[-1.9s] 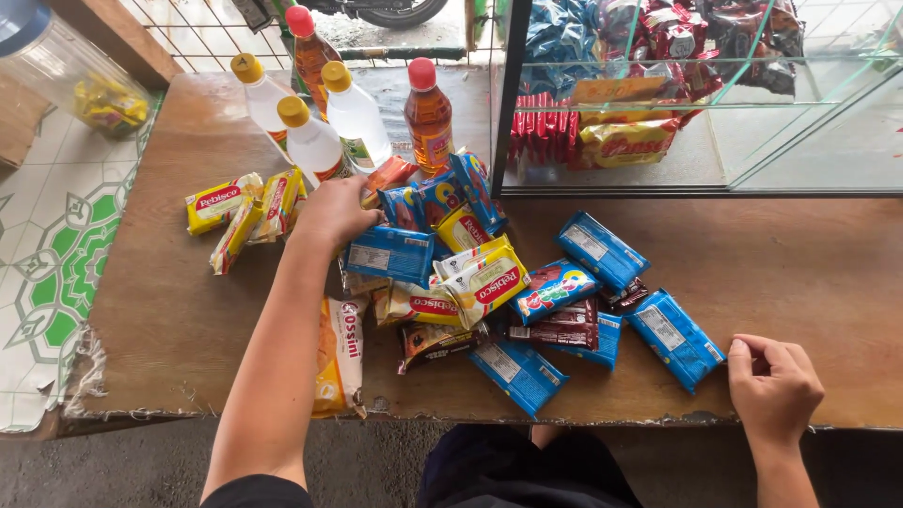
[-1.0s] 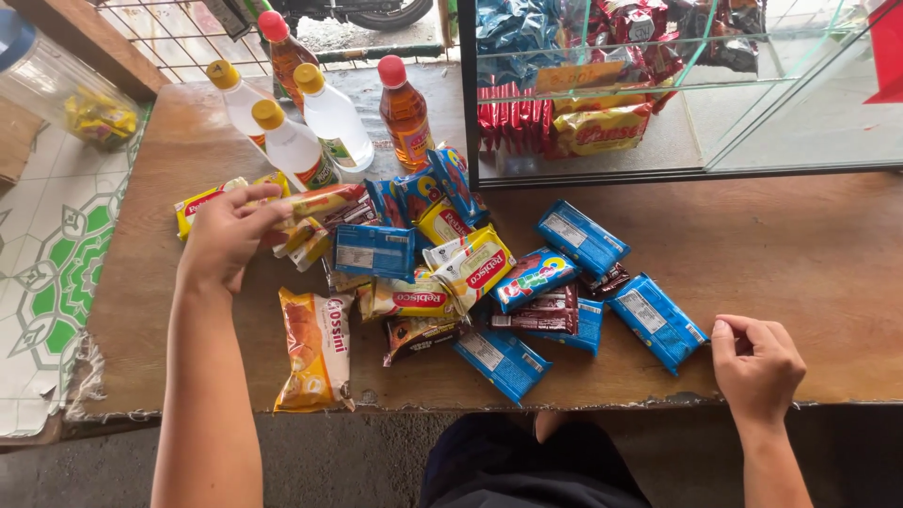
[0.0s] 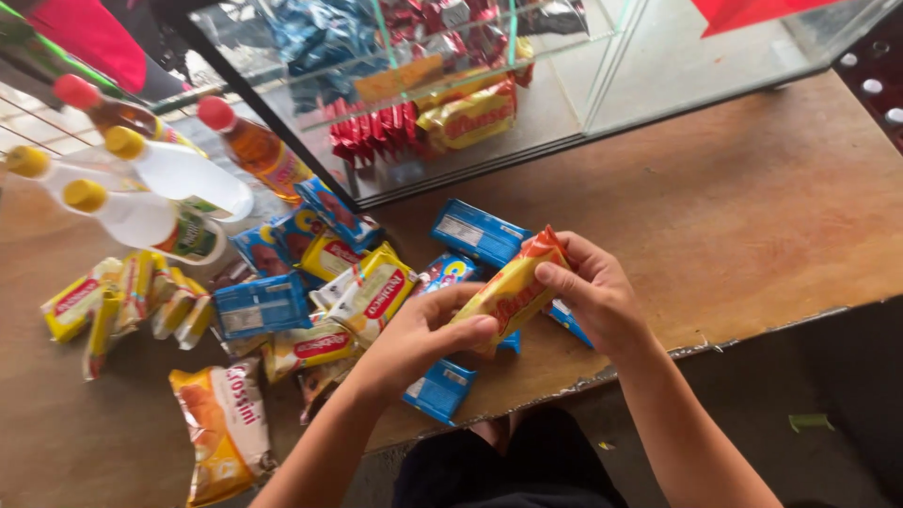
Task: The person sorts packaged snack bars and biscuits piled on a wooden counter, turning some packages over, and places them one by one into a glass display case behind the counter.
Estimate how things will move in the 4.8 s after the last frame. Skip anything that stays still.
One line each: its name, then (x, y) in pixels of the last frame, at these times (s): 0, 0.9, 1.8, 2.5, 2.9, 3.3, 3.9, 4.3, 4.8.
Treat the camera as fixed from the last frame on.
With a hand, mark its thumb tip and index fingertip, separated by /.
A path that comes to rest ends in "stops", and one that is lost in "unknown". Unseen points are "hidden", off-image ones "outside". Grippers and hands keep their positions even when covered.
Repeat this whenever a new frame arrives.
yellow and red Hansel biscuit pack: (511, 291) (549, 89) hidden hidden hidden hidden hidden hidden hidden
left hand: (488, 324)/(500, 294) (560, 154)/(554, 76) (553, 58)/(539, 36) (350, 205)/(335, 191) (266, 260)/(250, 261) (285, 285)/(235, 243) (265, 301)/(240, 279) (265, 300)/(239, 278) (222, 301)/(204, 280)
right hand: (547, 268)/(532, 247) (655, 239)/(658, 221) (657, 250)/(654, 241) (643, 251)/(639, 250) (624, 258)/(621, 258) (376, 276)/(371, 270) (267, 240)/(266, 230) (282, 255)/(279, 245) (247, 248)/(240, 244)

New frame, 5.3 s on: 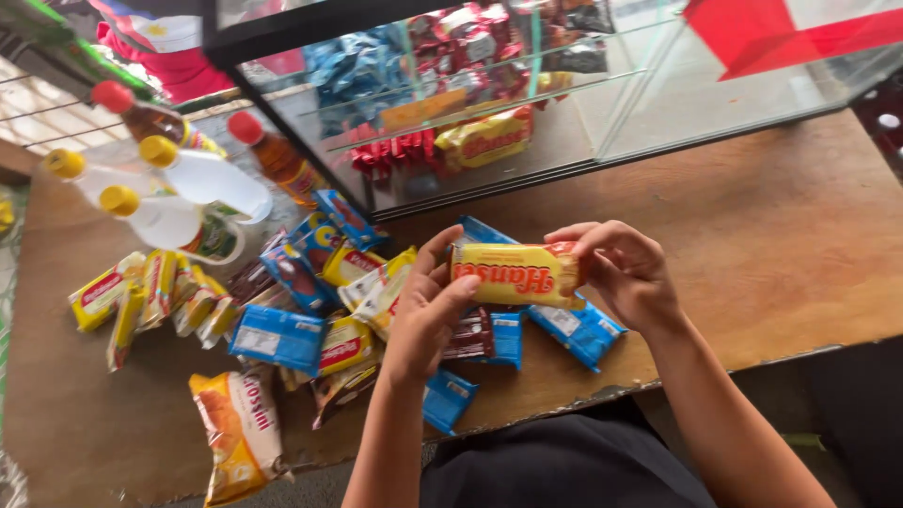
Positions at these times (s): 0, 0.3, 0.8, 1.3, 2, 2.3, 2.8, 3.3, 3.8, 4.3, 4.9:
yellow and red Hansel biscuit pack: (516, 274) (575, 245) (582, 237) (528, 213) (486, 155) (489, 152) (488, 147) (493, 148) stops
left hand: (466, 278)/(450, 229) (558, 254)/(540, 213) (567, 261)/(543, 231) (533, 215)/(524, 166) (475, 166)/(446, 126) (473, 166)/(449, 126) (479, 166)/(458, 127) (487, 159)/(474, 129) (504, 176)/(485, 141) (544, 223)/(534, 191) (572, 252)/(566, 234)
right hand: (582, 259)/(578, 258) (670, 239)/(647, 209) (599, 244)/(583, 225) (552, 219)/(536, 193) (524, 149)/(518, 112) (520, 150)/(516, 103) (525, 149)/(522, 111) (532, 150)/(532, 113) (559, 171)/(575, 128) (615, 250)/(625, 228) (631, 271)/(630, 258)

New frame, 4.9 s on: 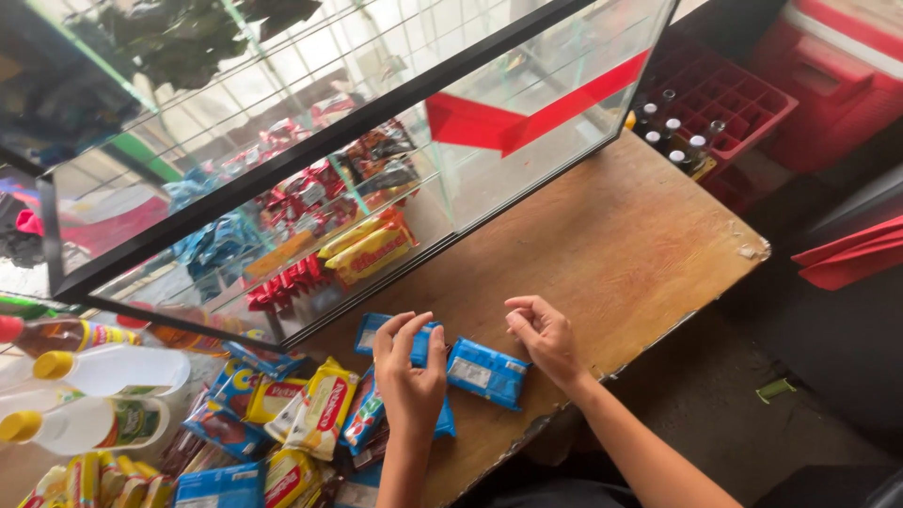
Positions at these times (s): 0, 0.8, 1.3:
left hand: (439, 330)/(429, 317) (548, 358)/(502, 351) (537, 354)/(496, 347)
right hand: (512, 315)/(509, 304) (608, 300)/(602, 293) (617, 307)/(611, 302)

